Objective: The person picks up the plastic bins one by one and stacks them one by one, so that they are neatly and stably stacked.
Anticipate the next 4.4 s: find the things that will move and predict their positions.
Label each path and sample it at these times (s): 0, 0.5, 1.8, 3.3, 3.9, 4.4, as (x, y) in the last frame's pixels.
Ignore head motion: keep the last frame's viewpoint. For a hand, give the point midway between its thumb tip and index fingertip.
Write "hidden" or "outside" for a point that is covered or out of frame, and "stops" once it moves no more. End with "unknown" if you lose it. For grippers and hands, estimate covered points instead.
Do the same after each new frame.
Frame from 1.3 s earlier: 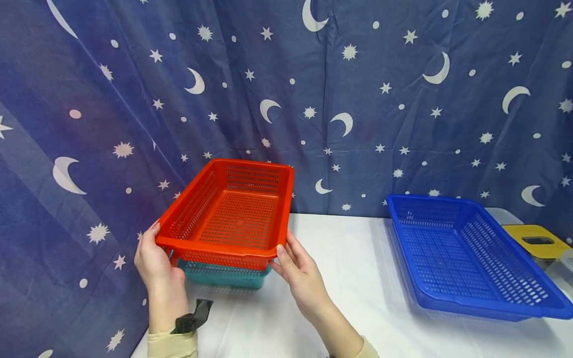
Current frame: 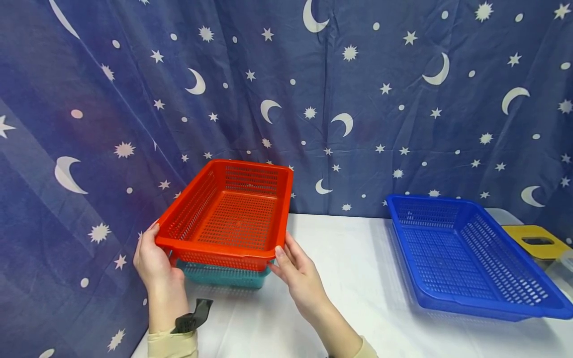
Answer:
red plastic basket bin: (233, 216) (232, 217) (232, 222) (234, 231) stops
left hand: (158, 220) (157, 222) (159, 229) (168, 244) (169, 232) (183, 217)

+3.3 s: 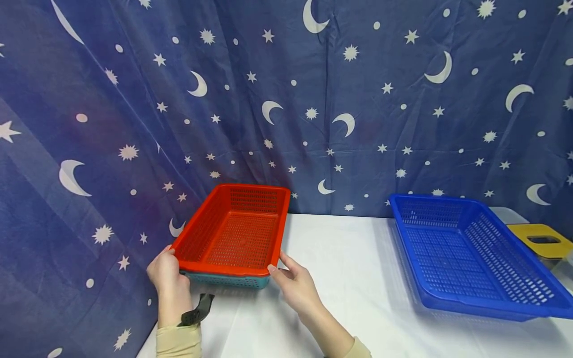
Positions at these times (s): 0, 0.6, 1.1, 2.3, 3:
left hand: (171, 245) (173, 233) (186, 218) (272, 213) (279, 250)
right hand: (273, 258) (276, 258) (305, 237) (408, 225) (455, 224)

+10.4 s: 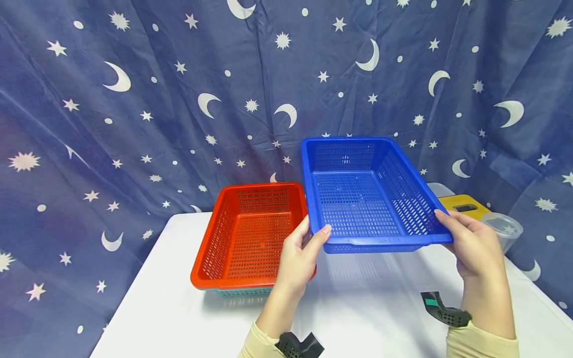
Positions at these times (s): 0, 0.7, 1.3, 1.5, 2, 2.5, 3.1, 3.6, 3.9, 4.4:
blue plastic basket bin: (367, 197) (362, 194) (351, 192) (350, 192) (344, 191) (341, 190) (334, 190) (328, 191) (326, 193) (321, 191)
left hand: (325, 218) (315, 214) (302, 209) (301, 208) (292, 206) (286, 205) (279, 205) (273, 205) (270, 204) (263, 203)
right hand: (434, 212) (429, 208) (421, 206) (420, 207) (415, 205) (414, 205) (407, 206) (401, 206) (397, 207) (391, 208)

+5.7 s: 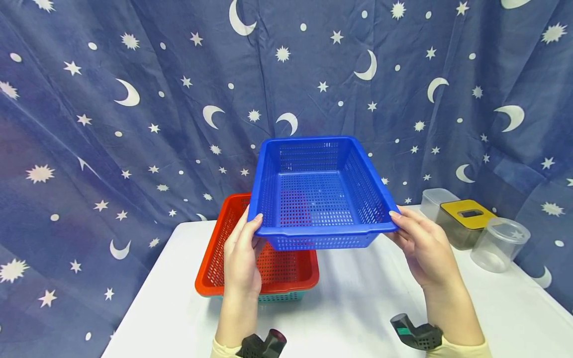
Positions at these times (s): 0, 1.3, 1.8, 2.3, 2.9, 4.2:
blue plastic basket bin: (317, 195) (310, 193) (310, 192) (306, 191) (305, 191) (299, 191)
left hand: (256, 208) (250, 208) (247, 208) (243, 208) (241, 208) (236, 211)
right hand: (385, 213) (382, 212) (379, 212) (375, 212) (375, 211) (368, 213)

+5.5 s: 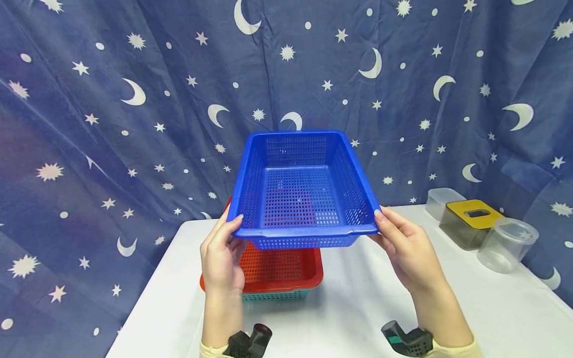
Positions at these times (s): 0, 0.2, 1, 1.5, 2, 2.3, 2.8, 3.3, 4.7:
blue plastic basket bin: (299, 192) (300, 192) (299, 192) (297, 193) (296, 194) (291, 195) (284, 199) (283, 200) (277, 203)
left hand: (238, 210) (238, 209) (237, 210) (235, 210) (233, 211) (225, 215) (219, 220) (220, 222) (211, 224)
right hand: (370, 214) (369, 214) (367, 214) (366, 215) (366, 214) (360, 215) (352, 217) (351, 218) (340, 224)

